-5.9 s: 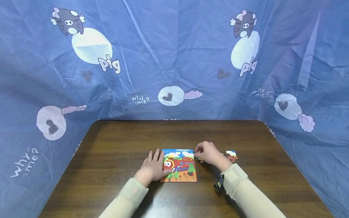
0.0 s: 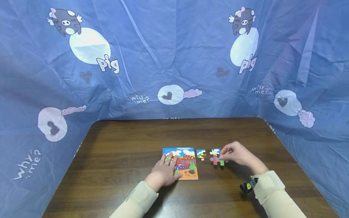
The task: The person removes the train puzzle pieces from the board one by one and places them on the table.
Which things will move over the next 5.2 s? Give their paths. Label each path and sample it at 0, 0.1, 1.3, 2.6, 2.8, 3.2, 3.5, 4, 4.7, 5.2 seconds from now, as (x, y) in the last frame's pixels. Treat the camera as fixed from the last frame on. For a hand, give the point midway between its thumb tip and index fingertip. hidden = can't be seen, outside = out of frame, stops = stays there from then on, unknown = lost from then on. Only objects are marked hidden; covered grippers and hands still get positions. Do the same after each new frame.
red train carriage puzzle piece: (218, 160) (221, 162) (236, 166) stops
right hand: (216, 155) (219, 155) (234, 161) (235, 161) (235, 160) (234, 159) (231, 155) (215, 153) (197, 154) (187, 155)

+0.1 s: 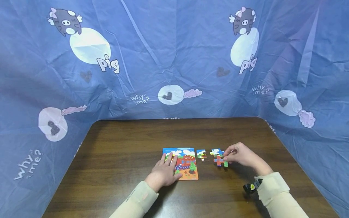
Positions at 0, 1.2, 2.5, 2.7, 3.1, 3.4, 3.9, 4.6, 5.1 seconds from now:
red train carriage puzzle piece: (221, 162) (236, 166) stops
right hand: (219, 155) (235, 161) (235, 161) (235, 160) (234, 159) (231, 156) (215, 153) (197, 154) (187, 155)

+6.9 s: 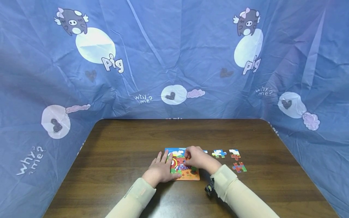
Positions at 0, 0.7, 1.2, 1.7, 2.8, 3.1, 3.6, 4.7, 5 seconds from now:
red train body puzzle piece with blue wheels: (182, 163) (182, 162) (183, 161) (191, 157) (214, 158) (220, 163) (224, 168) stops
right hand: (183, 158) (182, 157) (182, 155) (189, 151) (212, 152) (218, 157) (220, 161) stops

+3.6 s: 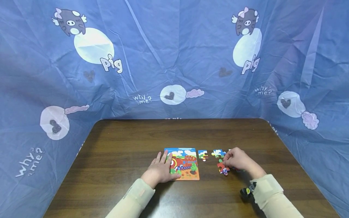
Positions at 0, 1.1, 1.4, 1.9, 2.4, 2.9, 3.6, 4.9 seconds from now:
right hand: (220, 161) (218, 162) (219, 162) (219, 161) (214, 154) (201, 152) (185, 155) (173, 160)

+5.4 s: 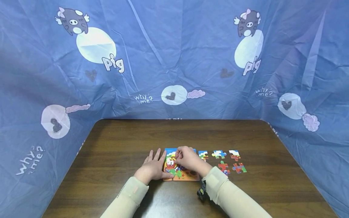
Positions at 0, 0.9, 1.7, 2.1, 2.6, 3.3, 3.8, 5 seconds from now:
train face puzzle piece: (171, 162) (180, 158) (194, 157) (201, 157) (207, 161) (206, 166) stops
right hand: (174, 157) (181, 153) (195, 152) (201, 153) (206, 156) (206, 161) stops

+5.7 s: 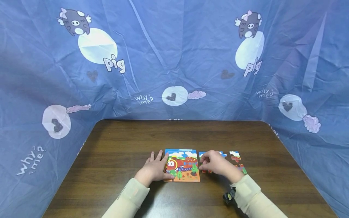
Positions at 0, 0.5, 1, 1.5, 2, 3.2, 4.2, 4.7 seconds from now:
orange cactus corner puzzle piece: (194, 174) (194, 174) (194, 174) (194, 174) (193, 175) (193, 172) (206, 171) (217, 171)
left hand: (170, 162) (173, 161) (177, 161) (177, 161) unknown
right hand: (197, 163) (192, 166) (189, 170) (191, 171) (191, 170) (191, 166) (204, 164) (214, 164)

